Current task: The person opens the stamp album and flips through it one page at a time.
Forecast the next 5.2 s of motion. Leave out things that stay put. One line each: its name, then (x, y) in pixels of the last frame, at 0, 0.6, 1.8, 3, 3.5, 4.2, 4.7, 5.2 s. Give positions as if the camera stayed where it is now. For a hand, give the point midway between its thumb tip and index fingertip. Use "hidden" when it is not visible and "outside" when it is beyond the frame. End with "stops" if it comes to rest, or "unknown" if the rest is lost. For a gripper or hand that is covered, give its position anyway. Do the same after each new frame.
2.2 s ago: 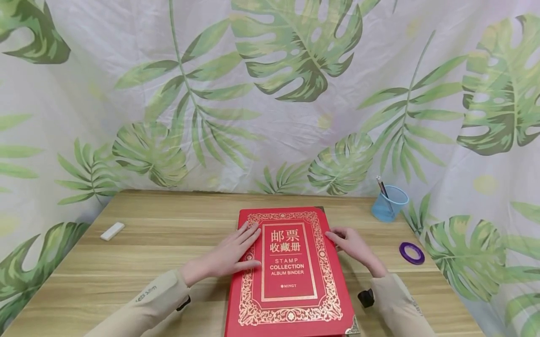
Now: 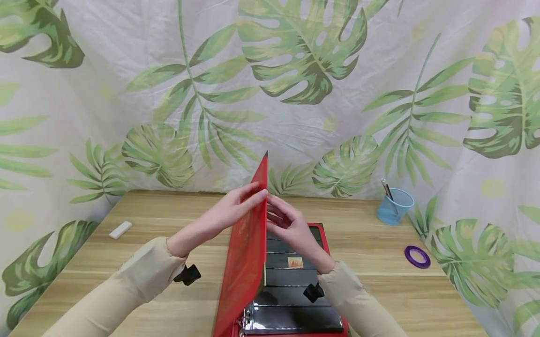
red stamp album binder: (257, 267) (249, 273) (230, 275) (239, 277) stops
left hand: (254, 189) (234, 185) (135, 203) (135, 247) (193, 256) (210, 268) (210, 268) unknown
right hand: (254, 208) (262, 218) (301, 242) unknown

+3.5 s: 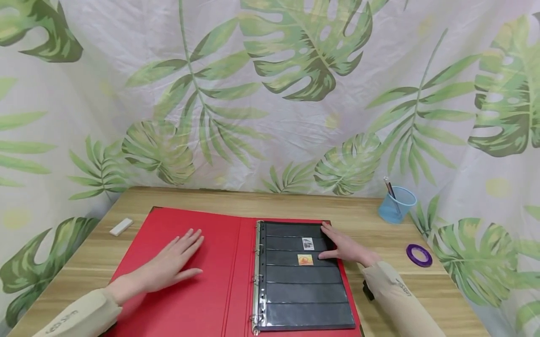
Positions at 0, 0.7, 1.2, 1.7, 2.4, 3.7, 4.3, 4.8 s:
black album page with white and orange stamps: (303, 273) (303, 273) (302, 272) (302, 272) (301, 270) (299, 255) (283, 246) (275, 249)
left hand: (194, 254) (211, 266) (211, 266) unknown
right hand: (309, 239) (310, 238) (309, 239) (309, 242) (315, 227) (301, 191) (278, 181) (267, 181)

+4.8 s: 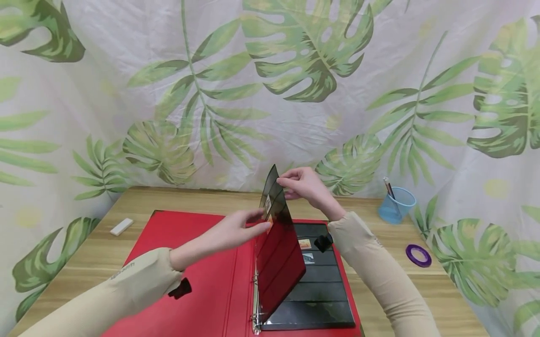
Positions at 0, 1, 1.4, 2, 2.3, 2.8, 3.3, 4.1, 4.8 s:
black album page with white and orange stamps: (278, 248) (249, 249) (223, 253) (210, 263) (209, 268) (212, 269) stops
left hand: (257, 216) (247, 195) (215, 199) (178, 226) (172, 237) (177, 245) (190, 252) unknown
right hand: (268, 181) (260, 187) (281, 207) (303, 228) (307, 233) (309, 236) stops

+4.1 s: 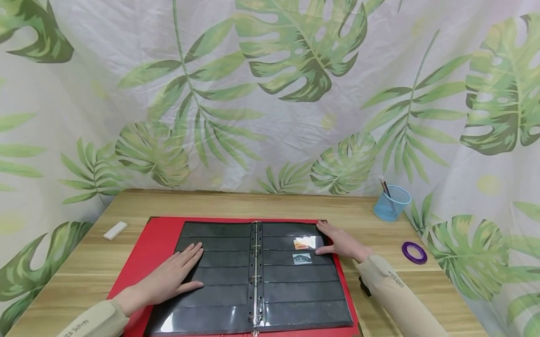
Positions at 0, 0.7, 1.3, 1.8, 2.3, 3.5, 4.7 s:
black album page with orange and teal stamps: (301, 273) (302, 273) (302, 273) (303, 270) (304, 263) (287, 251) (260, 247)
right hand: (305, 237) (305, 238) (310, 231) (313, 229) (313, 210) (280, 181) (262, 183)

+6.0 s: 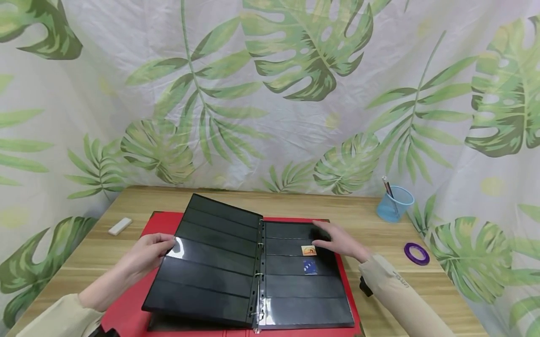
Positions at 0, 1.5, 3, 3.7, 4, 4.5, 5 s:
black album page with orange and teal stamps: (211, 262) (212, 271) stops
left hand: (171, 242) (161, 268) (185, 267) stops
right hand: (302, 231) (309, 237) (309, 236) (308, 240) (308, 240) (314, 226) (318, 219)

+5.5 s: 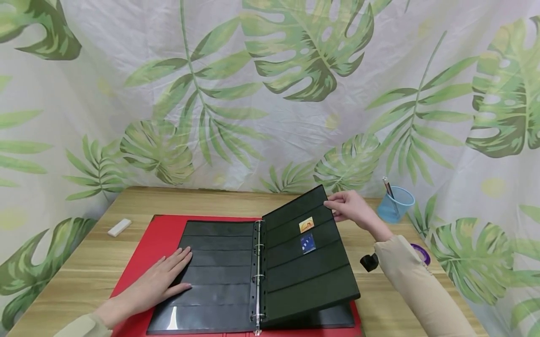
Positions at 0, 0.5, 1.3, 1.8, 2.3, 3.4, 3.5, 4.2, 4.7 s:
black album page with orange and dark blue stamps: (306, 258) (296, 252) (280, 251) (270, 251) (237, 250) (207, 268) (207, 269) (210, 273) (211, 274)
left hand: (184, 268) (185, 267) (261, 212) (266, 207) (230, 213) (162, 257) (161, 259) (162, 264) (161, 258)
right hand: (314, 202) (295, 188) (269, 182) (253, 182) (254, 187) (304, 230) (305, 231) (308, 236) (308, 236)

